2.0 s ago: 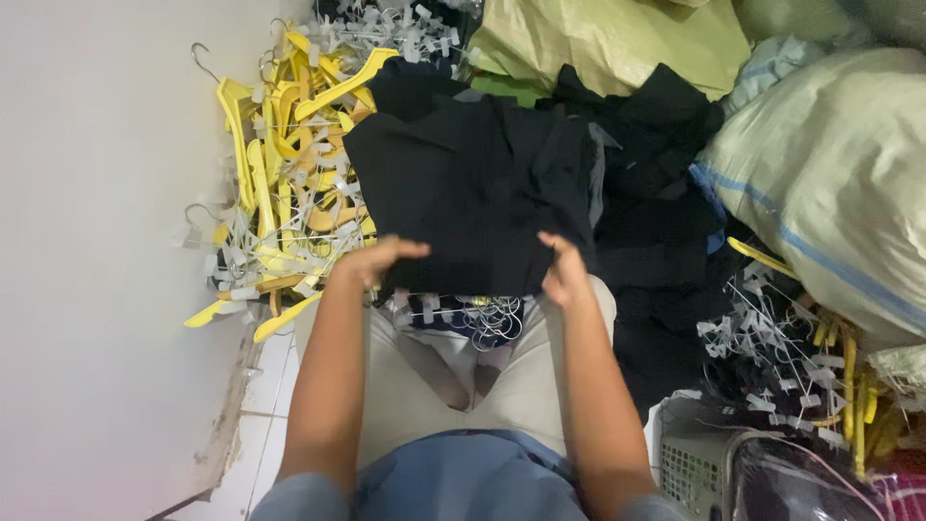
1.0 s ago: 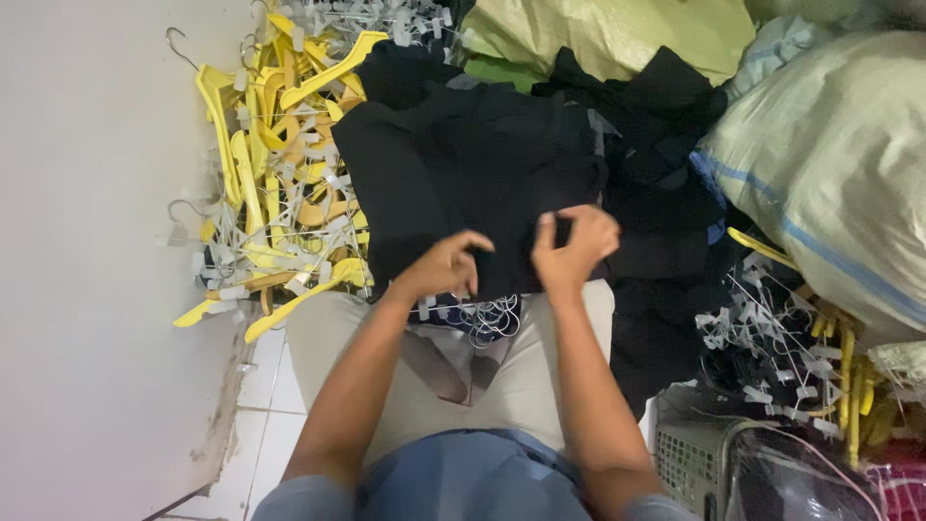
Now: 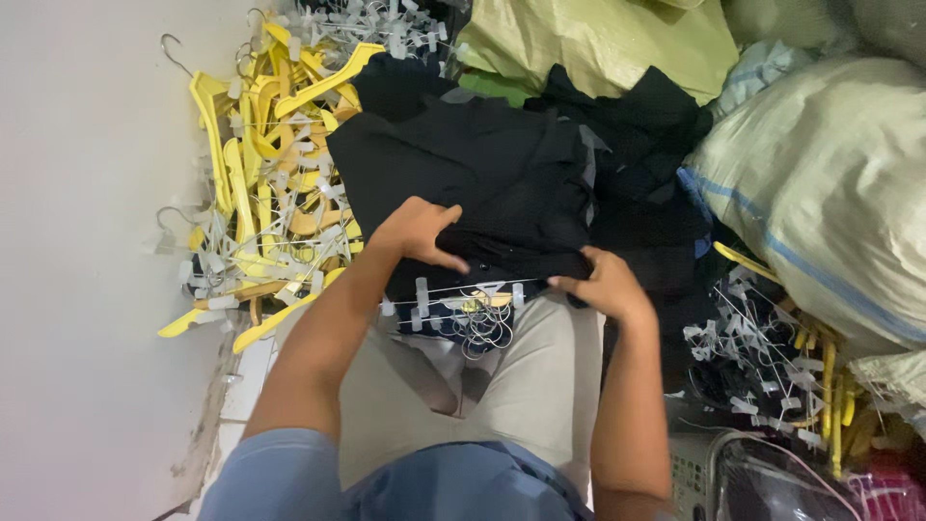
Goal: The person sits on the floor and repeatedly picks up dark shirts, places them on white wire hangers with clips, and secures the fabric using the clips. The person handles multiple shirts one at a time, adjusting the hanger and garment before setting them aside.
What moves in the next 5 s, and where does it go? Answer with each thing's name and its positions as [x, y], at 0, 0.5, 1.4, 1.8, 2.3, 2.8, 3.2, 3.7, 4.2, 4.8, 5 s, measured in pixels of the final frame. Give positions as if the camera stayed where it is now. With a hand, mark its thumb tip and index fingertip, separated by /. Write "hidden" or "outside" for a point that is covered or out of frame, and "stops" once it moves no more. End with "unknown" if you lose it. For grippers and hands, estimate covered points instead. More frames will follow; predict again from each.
black shorts: [470, 191] [528, 119] [465, 195] [469, 203] [492, 125] [464, 200] stops
white wire clip hanger: hidden hidden hidden hidden hidden hidden hidden [269, 252] [305, 262] [447, 260] [465, 255]
left hand: [459, 261]/[451, 220] [600, 207]/[590, 203] [445, 244]/[452, 221] [406, 278]/[405, 250] [365, 119]/[367, 67] [391, 246]/[389, 226] [318, 273]/[315, 268] [264, 254]/[272, 244] [243, 256]/[272, 270] [391, 215]/[423, 253] [436, 242]/[447, 236]
right hand: [555, 284]/[575, 267] [476, 110]/[451, 56] [563, 236]/[570, 217] [540, 285]/[551, 279] [616, 130]/[635, 106] [548, 232]/[546, 223] [578, 243]/[577, 224] [601, 235]/[598, 226] [600, 233]/[598, 231] [521, 262]/[505, 270] [536, 269]/[527, 270]

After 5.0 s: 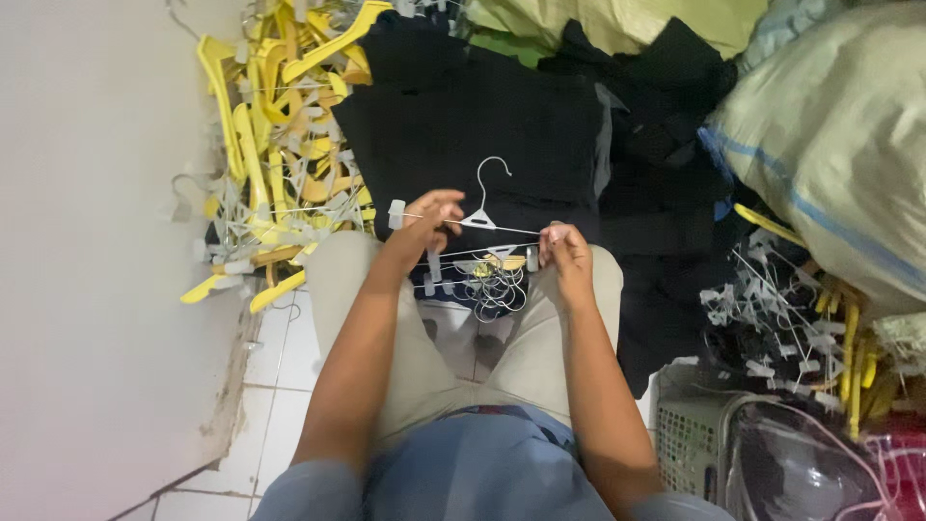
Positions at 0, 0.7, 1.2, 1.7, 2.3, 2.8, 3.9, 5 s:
black shorts: [477, 159] [477, 159] [477, 159] [477, 159] [477, 159] [477, 159] [484, 154] [508, 155]
white wire clip hanger: [479, 221] [512, 214] [510, 215] [501, 216] [495, 159] [509, 188] [511, 188] [517, 206]
left hand: [448, 207]/[460, 202] [443, 215]/[447, 197] [443, 222]/[447, 218] [436, 209]/[444, 205] [444, 216]/[465, 202] [453, 228]/[470, 221] [427, 211]/[416, 202] [560, 190]/[560, 188]
right hand: [554, 236]/[544, 236] [590, 224]/[603, 200] [580, 222]/[579, 219] [571, 221]/[583, 211] [492, 244]/[479, 253] [458, 250]/[451, 266] [446, 215]/[439, 239] [588, 228]/[582, 225]

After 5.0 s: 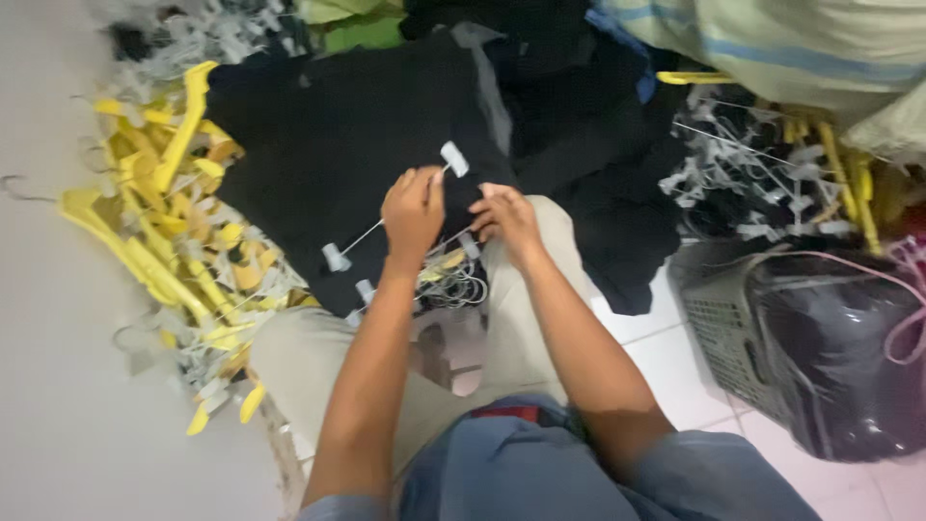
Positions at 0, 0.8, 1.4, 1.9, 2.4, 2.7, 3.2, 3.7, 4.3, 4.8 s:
black shorts: [369, 159] [366, 153] [366, 150] [364, 150] [360, 149] [361, 147] [360, 146] [349, 158] stops
white wire clip hanger: [394, 214] [395, 225] [399, 225] [396, 223] [392, 222] [393, 220] [392, 221] [391, 237] stops
left hand: [439, 173]/[439, 170] [452, 178]/[470, 161] [468, 168]/[479, 163] [467, 169]/[468, 163] [451, 165]/[462, 157] [454, 168]/[469, 147] [467, 182]/[470, 170] [498, 180]/[495, 149] [492, 190]/[489, 158] [492, 195]/[488, 162]
right hand: [491, 194]/[485, 191] [470, 202]/[473, 211] [472, 197]/[476, 201] [470, 196]/[477, 203] [470, 201]/[474, 203] [469, 199]/[473, 204] [467, 201]/[471, 204] [544, 173]/[550, 166] [530, 142]/[544, 128] [547, 122]/[543, 108]

